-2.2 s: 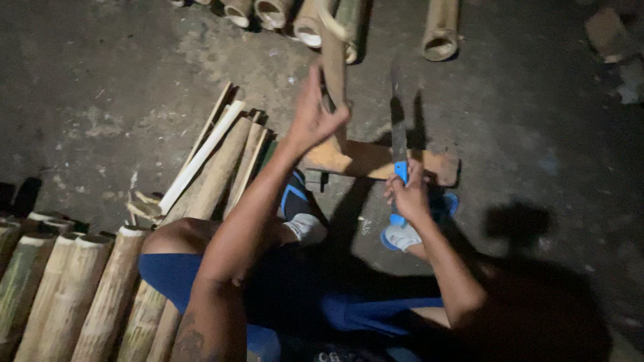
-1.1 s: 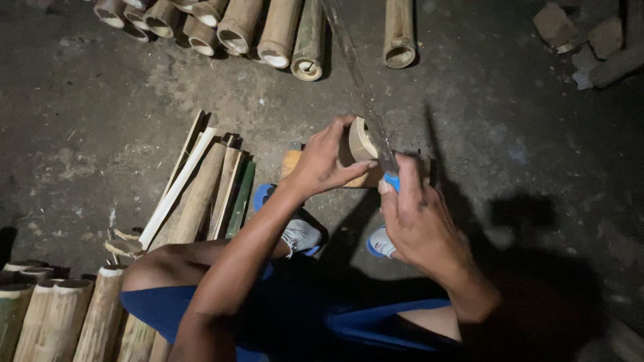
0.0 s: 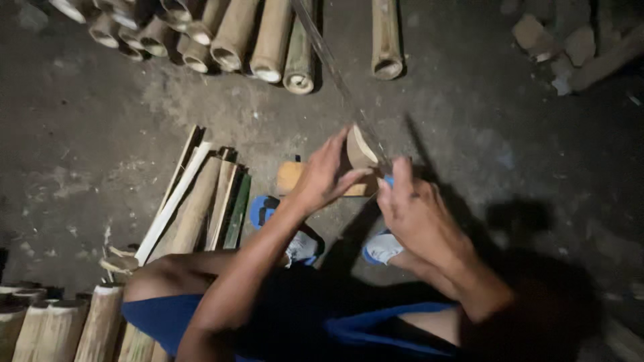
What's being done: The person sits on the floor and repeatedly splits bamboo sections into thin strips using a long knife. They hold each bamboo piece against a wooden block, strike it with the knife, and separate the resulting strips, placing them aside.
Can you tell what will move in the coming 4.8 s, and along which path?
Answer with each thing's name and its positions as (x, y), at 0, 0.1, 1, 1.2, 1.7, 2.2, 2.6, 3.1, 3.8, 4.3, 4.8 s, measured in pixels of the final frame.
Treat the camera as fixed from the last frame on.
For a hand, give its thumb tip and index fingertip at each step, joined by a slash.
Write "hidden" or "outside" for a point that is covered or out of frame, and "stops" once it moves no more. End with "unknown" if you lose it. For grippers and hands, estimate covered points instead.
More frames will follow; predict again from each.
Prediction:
long knife with blue handle: (352, 109) (354, 107) (356, 97) (367, 93) (372, 148) (339, 170) (353, 160) (346, 175) (337, 164) (340, 166) (344, 169)
split bamboo slat: (359, 151) (361, 148) (354, 147) (357, 130) (366, 111) (308, 130) (334, 111) (318, 116) (290, 112) (321, 111) (326, 110)
forked bamboo offcut: hidden hidden hidden hidden hidden (335, 112) (369, 87) (409, 108) (382, 117) (396, 114) (415, 120)
left hand: (367, 169)/(349, 117) (368, 172)/(353, 122) (318, 108)/(283, 61) (297, 35)/(273, 34) (295, 55)/(282, 53) (282, 96)/(290, 73) (330, 56)/(309, 29) (310, 68)/(283, 42) (255, 74)/(226, 52) (311, 64)/(276, 40) (321, 67)/(293, 39)
right hand: (383, 181)/(396, 170) (382, 177)/(395, 165) (386, 166)/(400, 152) (399, 166)/(408, 156) (392, 163)/(400, 158) (347, 187)/(351, 182) (361, 193)/(373, 171) (346, 194)/(352, 180) (347, 196)/(350, 191) (352, 177)/(360, 161) (351, 203)/(355, 194)

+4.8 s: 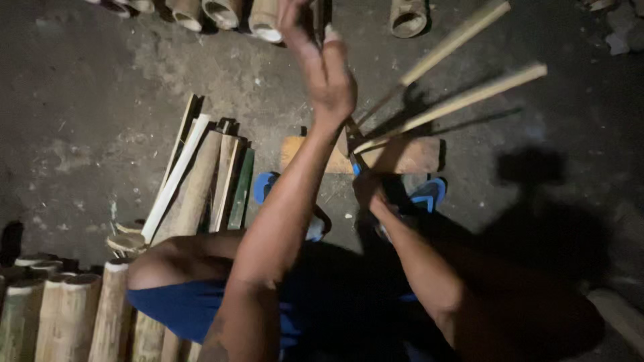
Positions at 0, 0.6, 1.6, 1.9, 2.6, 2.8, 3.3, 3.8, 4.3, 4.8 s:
long knife with blue handle: (350, 141) (403, 131) (353, 139) (340, 116) (350, 136) (363, 145) (326, 114) (351, 140) (313, 116) (350, 140)
split bamboo slat: (334, 85) (313, 97) (311, 121) (311, 113) (302, 112) (299, 114) (310, 111) (313, 101) (295, 110) (287, 102)
forked bamboo offcut: (435, 88) (438, 60) (441, 48) stops
left hand: (329, 30)/outside (298, 32)/(278, 4) (293, 88)/(288, 86) (292, 74)/(288, 71) (256, 58)/(264, 57) (251, 64)/(257, 50) (306, 78)/(292, 62) (310, 65)/(297, 54) (266, 64)/(253, 64) (252, 57)/(218, 49)
right hand: (357, 177)/(361, 168) (394, 172)/(402, 167) (369, 178)/(368, 177) (365, 175)/(367, 173) (358, 173)/(361, 175) (370, 174)/(375, 174) (349, 175)/(349, 180) (367, 176)/(367, 187) (342, 171)/(344, 162) (359, 173)/(363, 174)

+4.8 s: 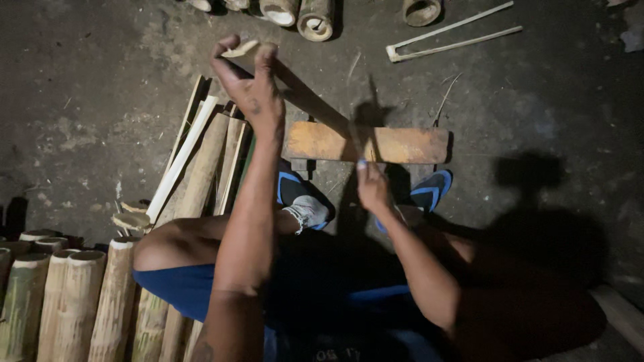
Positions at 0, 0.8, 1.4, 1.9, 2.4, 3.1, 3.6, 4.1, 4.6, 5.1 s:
long knife with blue handle: (355, 136) (370, 143) (324, 106) (321, 124) (358, 142) (347, 123) (361, 146) (358, 142) (268, 107) (207, 157)
split bamboo slat: (298, 93) (299, 67) (295, 100) (286, 101) (282, 105) (292, 91) (299, 92) (269, 81) (205, 90) (117, 182)
left hand: (266, 48)/(233, 39) (317, 92)/(305, 78) (266, 67)/(267, 61) (249, 62)/(250, 61) (228, 61)/(243, 57) (300, 75)/(248, 33) (304, 77)/(248, 61) (298, 86)/(261, 85) (229, 112)/(202, 108) (146, 184)/(124, 195)
right hand: (364, 168)/(367, 170) (379, 172)/(377, 188) (360, 173)/(359, 173) (347, 169)/(349, 171) (365, 169)/(368, 174) (368, 169)/(369, 170) (368, 171)/(372, 173) (364, 166)/(368, 174) (298, 149)/(299, 163) (245, 183)/(256, 191)

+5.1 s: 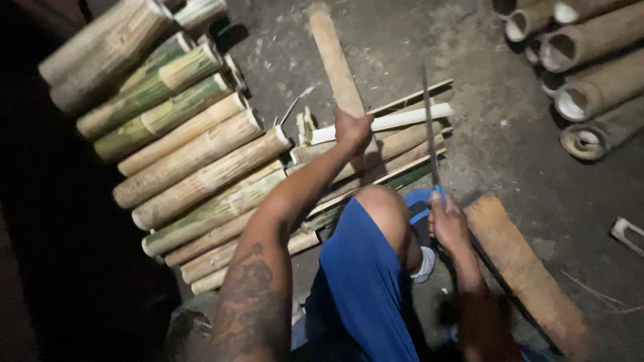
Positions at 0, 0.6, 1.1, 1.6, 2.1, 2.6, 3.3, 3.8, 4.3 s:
long knife with blue handle: (431, 146) (395, 150) (416, 161) (594, 182) outside outside outside outside outside
split bamboo slat: (344, 88) (311, 79) (314, 55) stops
split bamboo slat: (387, 122) (387, 122) (383, 131) (460, 64) outside outside outside outside outside
left hand: (369, 116)/(345, 105) (336, 99)/(303, 96) (365, 143)/(363, 129) (477, 74)/(460, 47) (641, 294)/outside (638, 361)/outside outside (630, 338)/outside outside
right hand: (435, 194)/(431, 205) (409, 197)/(417, 194) (421, 201)/(428, 201) (531, 250)/(523, 252) outside outside outside outside outside

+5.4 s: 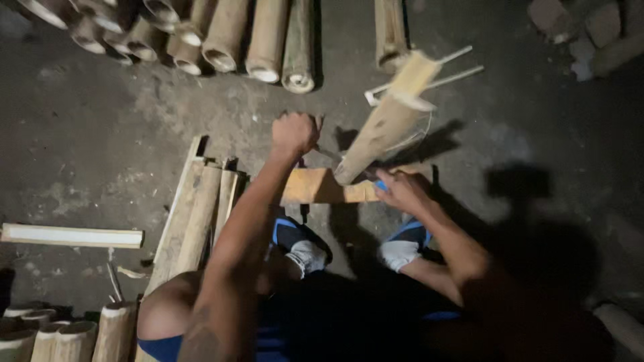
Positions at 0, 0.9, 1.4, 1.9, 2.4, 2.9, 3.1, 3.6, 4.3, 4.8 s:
long knife with blue handle: (347, 166) (344, 176) (357, 147) (328, 151) (388, 78) (363, 111) (370, 139) (356, 153) (324, 150) (330, 155)
split bamboo slat: (382, 129) (320, 116) (343, 109) (287, 110) (307, 109) (324, 105) (325, 113) (292, 128) (301, 145) (297, 143)
forked bamboo offcut with round node: hidden (394, 87) (383, 76) (393, 78) (358, 101) (369, 95) (372, 100) (337, 100) stops
left hand: (320, 116)/(304, 120) (316, 54)/(322, 54) (349, 53)/(324, 25) (243, 70)/(199, 44) (302, 68)/(260, 38) (317, 70)/(283, 40) (319, 69)/(280, 38) (257, 74)/(239, 49) (292, 121)/(282, 112) (277, 114)/(269, 106)
right hand: (378, 180)/(380, 159) (332, 190)/(338, 194) (364, 184)/(375, 161) (337, 190)/(336, 190) (378, 160)/(383, 147) (366, 160)/(373, 152) (364, 177)/(371, 169) (365, 200)/(372, 186) (359, 210)/(356, 210) (356, 210)/(355, 205)

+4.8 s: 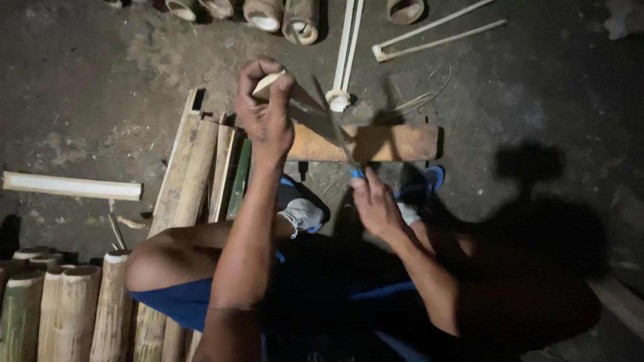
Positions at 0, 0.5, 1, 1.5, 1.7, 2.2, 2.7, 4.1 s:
long knife with blue handle: (337, 131) (338, 130) (343, 147) (353, 151) (356, 150) (330, 116) (329, 105) (360, 140)
split bamboo slat: (305, 109) (301, 109) (285, 109) (283, 107) (287, 110) (307, 100) (315, 99) (294, 70)
left hand: (285, 78)/(278, 70) (274, 67)/(261, 50) (239, 71)/(234, 55) (232, 67)/(226, 51) (233, 69)/(226, 39) (298, 76)/(282, 57) (301, 58)/(282, 60) (311, 97)/(305, 86)
right hand: (361, 186)/(361, 182) (355, 172)/(360, 173) (345, 165)/(349, 160) (362, 179)/(367, 180) (367, 180)/(368, 183) (356, 177)/(356, 174) (354, 168)/(355, 172) (376, 178)/(371, 191)

